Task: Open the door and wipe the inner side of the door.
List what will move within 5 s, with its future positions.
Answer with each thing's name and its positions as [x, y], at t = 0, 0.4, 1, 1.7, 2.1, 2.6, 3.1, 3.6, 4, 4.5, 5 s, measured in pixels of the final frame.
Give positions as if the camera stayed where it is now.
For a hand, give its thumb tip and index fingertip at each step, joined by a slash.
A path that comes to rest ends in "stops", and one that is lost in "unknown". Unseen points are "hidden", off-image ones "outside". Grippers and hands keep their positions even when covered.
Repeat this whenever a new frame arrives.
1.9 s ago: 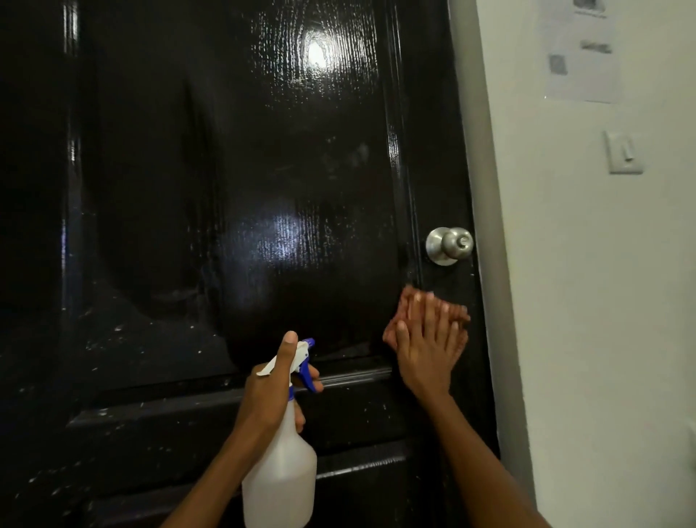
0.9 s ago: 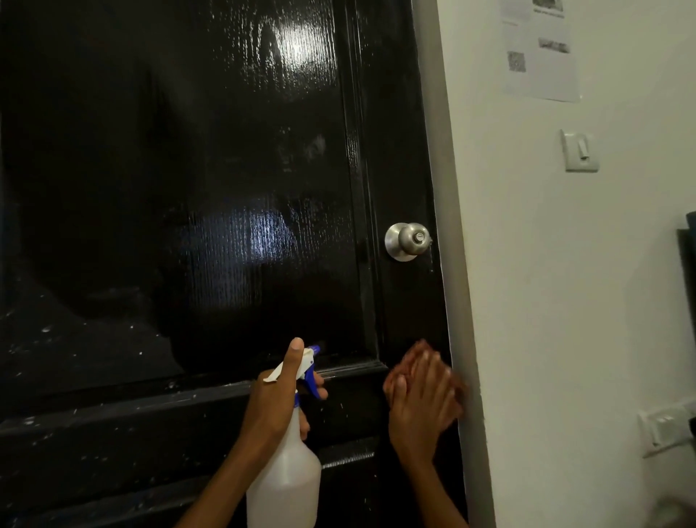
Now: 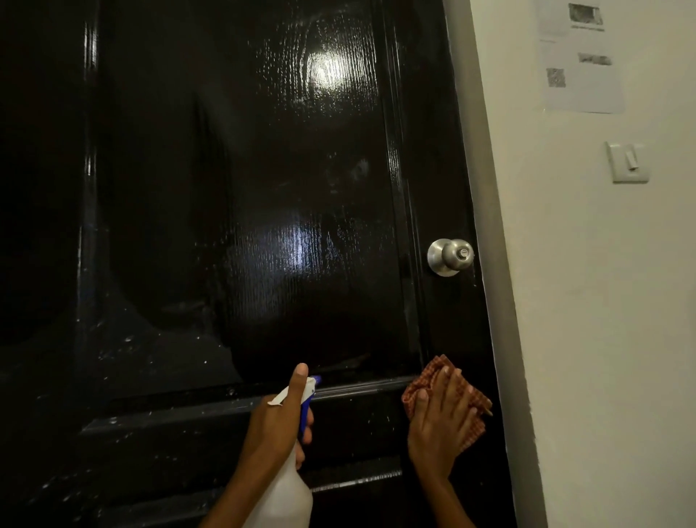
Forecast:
white spray bottle with blue trigger: [287, 479] [230, 509] outside [165, 525] [118, 527] outside outside outside outside outside outside
red checked cloth: [446, 401] [429, 397] [313, 385] [400, 359] [313, 367] [137, 390] [214, 249] [154, 305] [124, 280] [122, 345] [46, 299]
left hand: [302, 370]/[315, 418] [240, 391]/[264, 441] [149, 410]/[187, 456] [168, 404]/[208, 444] [111, 406]/[156, 445] outside/[42, 439] outside/[33, 401] outside/[31, 391] outside outside outside
right hand: [426, 394]/[451, 373] [406, 390]/[432, 367] [281, 389]/[303, 353] [371, 370]/[385, 331] [277, 386]/[286, 345] [109, 435]/[107, 374] [180, 259]/[194, 218] [125, 329]/[113, 290] [80, 295]/[97, 250] [85, 355]/[90, 310] outside/[1, 274]

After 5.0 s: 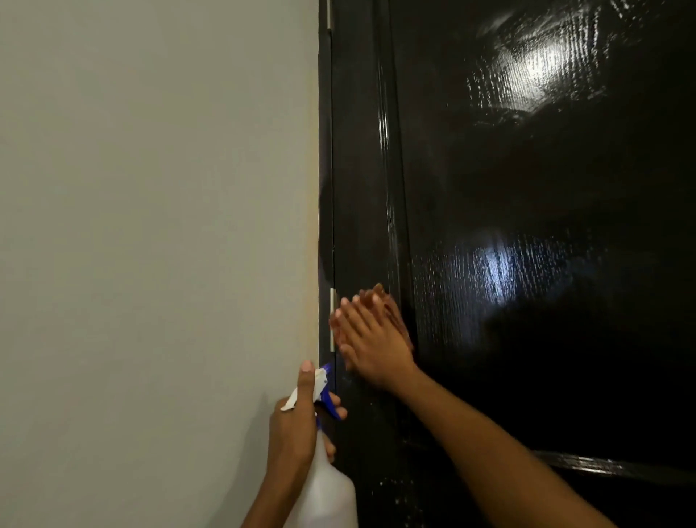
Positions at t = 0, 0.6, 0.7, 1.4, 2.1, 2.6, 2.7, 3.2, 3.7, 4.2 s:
white spray bottle with blue trigger: [322, 466] [319, 483] [317, 487] [335, 476] outside outside outside outside outside outside
red checked cloth: [372, 324] [392, 294] [387, 299] [422, 269] [432, 436] [517, 478] [549, 485] [422, 469] [401, 474] outside
left hand: [308, 367]/[339, 398] [312, 378]/[338, 416] [315, 374]/[335, 420] [326, 361]/[348, 396] [355, 434]/[375, 453] [378, 461]/[401, 502] [379, 466]/[402, 509] [334, 481]/[360, 520] [337, 501]/outside outside
right hand: [347, 341]/[347, 304] [368, 315]/[362, 273] [362, 338]/[356, 286] [394, 284]/[392, 250] [417, 484]/[409, 424] [503, 514]/[492, 453] [527, 516]/[522, 459] [402, 518]/[398, 446] [382, 502]/[364, 450] outside

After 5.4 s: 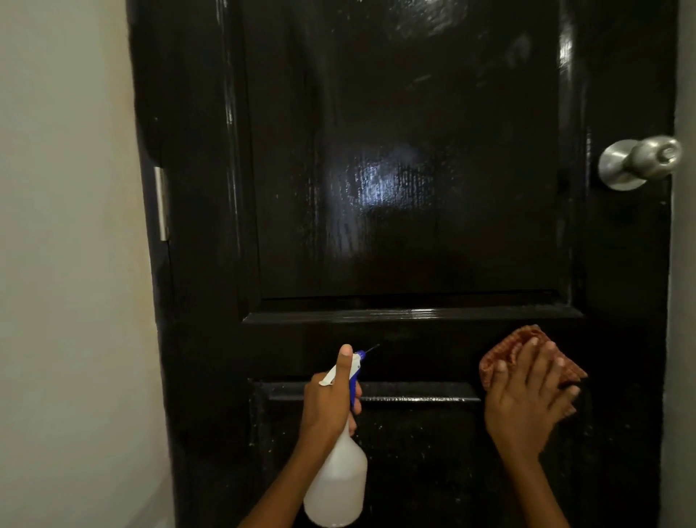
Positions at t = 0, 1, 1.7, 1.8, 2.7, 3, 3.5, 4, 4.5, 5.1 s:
white spray bottle with blue trigger: [340, 452] [258, 501] [224, 527] outside outside outside outside outside outside [355, 518]
red checked cloth: [531, 368] [331, 368] [323, 408] [369, 412] [298, 458] [284, 389] [288, 400] [282, 392] [311, 397] [541, 414]
left hand: [348, 349]/[363, 392] [240, 404]/[269, 427] [209, 421]/[241, 442] [216, 423]/[246, 445] [190, 444]/[220, 464] [188, 432]/[217, 453] [189, 424]/[221, 444] [184, 427]/[216, 454] [228, 422]/[258, 450] [354, 418]/[375, 452]
right hand: [506, 369]/[543, 346] [307, 388]/[312, 343] [319, 431]/[308, 390] [351, 437]/[347, 391] [289, 495]/[259, 451] [266, 424]/[245, 381] [267, 437]/[263, 383] [261, 426]/[255, 370] [298, 428]/[289, 383] [508, 421]/[526, 385]

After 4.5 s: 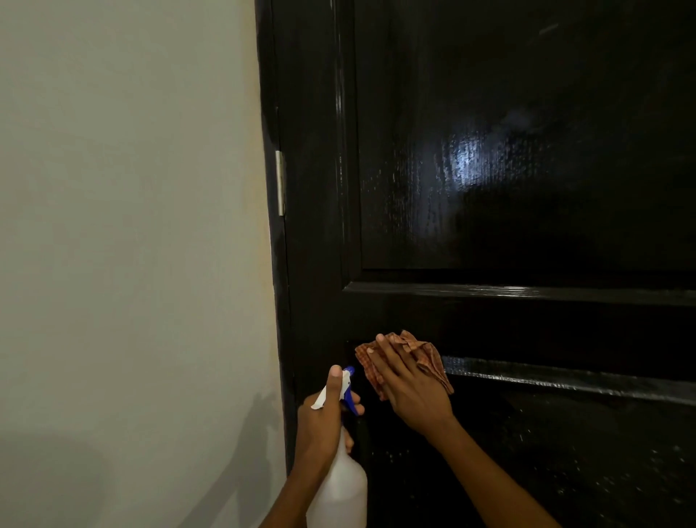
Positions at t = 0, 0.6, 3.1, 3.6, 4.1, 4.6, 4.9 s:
white spray bottle with blue trigger: [341, 459] [452, 476] [592, 521] outside outside outside outside
red checked cloth: [402, 365] [678, 416] hidden hidden [689, 469] outside [601, 489]
left hand: [336, 372]/[359, 400] [452, 385]/[471, 421] [583, 423]/[610, 467] unknown
right hand: [390, 391]/[382, 349] [630, 418]/[659, 382] unknown

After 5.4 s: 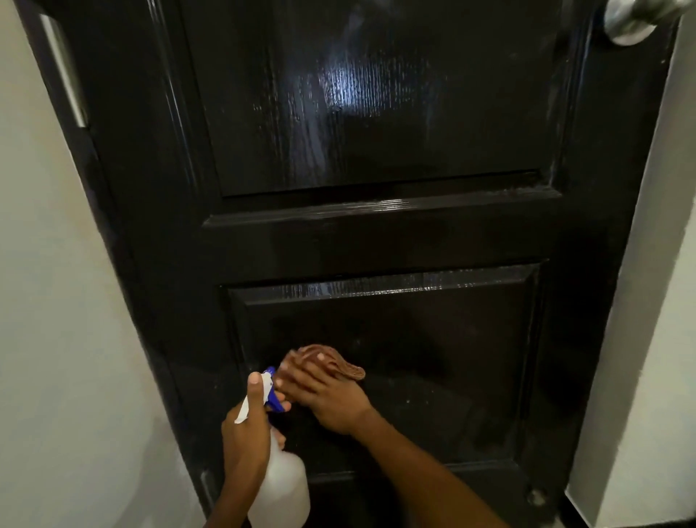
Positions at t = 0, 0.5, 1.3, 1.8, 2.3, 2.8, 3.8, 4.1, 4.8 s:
white spray bottle with blue trigger: [276, 457] [324, 477] [314, 474] [263, 493] [217, 508] outside outside outside outside
red checked cloth: [320, 370] [499, 408] [433, 339] [323, 427] [274, 370] [250, 365] [200, 345] [220, 405] [244, 458]
left hand: [255, 378]/[286, 404] [308, 395]/[335, 422] [289, 400]/[314, 420] [229, 427]/[255, 439] [177, 441]/[204, 452] [137, 455]/[178, 461] [131, 485]/[172, 486] [150, 490]/[182, 492] outside
right hand: [320, 401]/[292, 376] [495, 376]/[516, 391] [407, 354]/[420, 316] [330, 452]/[290, 435] [272, 396]/[248, 361] [243, 384]/[212, 352] [199, 366]/[169, 337] [225, 422]/[189, 403] [247, 471]/[211, 457]

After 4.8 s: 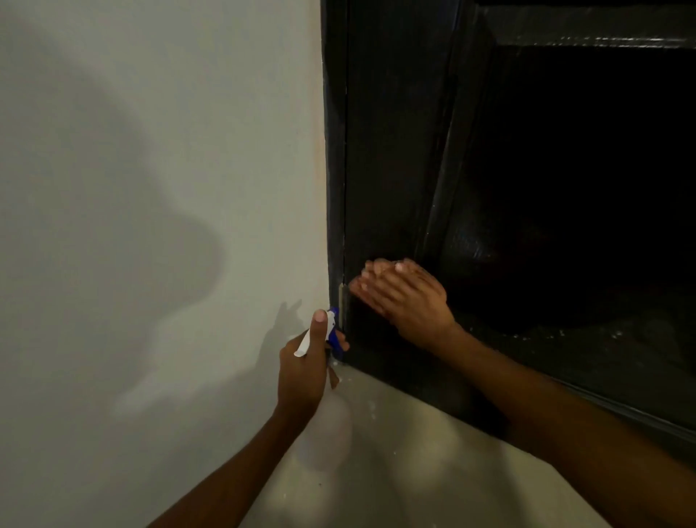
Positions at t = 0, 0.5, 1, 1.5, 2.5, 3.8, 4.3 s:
white spray bottle with blue trigger: [324, 405] [339, 396] [363, 405] [354, 439] [322, 446] [308, 400] [321, 391]
red checked cloth: [396, 285] [509, 307] [557, 326] [498, 338] [385, 314] [372, 251] [379, 153]
left hand: [315, 315]/[343, 337] [348, 303]/[366, 329] [386, 307]/[396, 345] [384, 342]/[385, 379] [328, 360]/[346, 389] [301, 325]/[331, 338] [311, 310]/[342, 327]
right hand: [393, 300]/[364, 267] [489, 329]/[477, 287] [536, 350]/[528, 306] [483, 360]/[471, 319] [381, 329]/[358, 301] [361, 273]/[344, 237] [363, 186]/[344, 147]

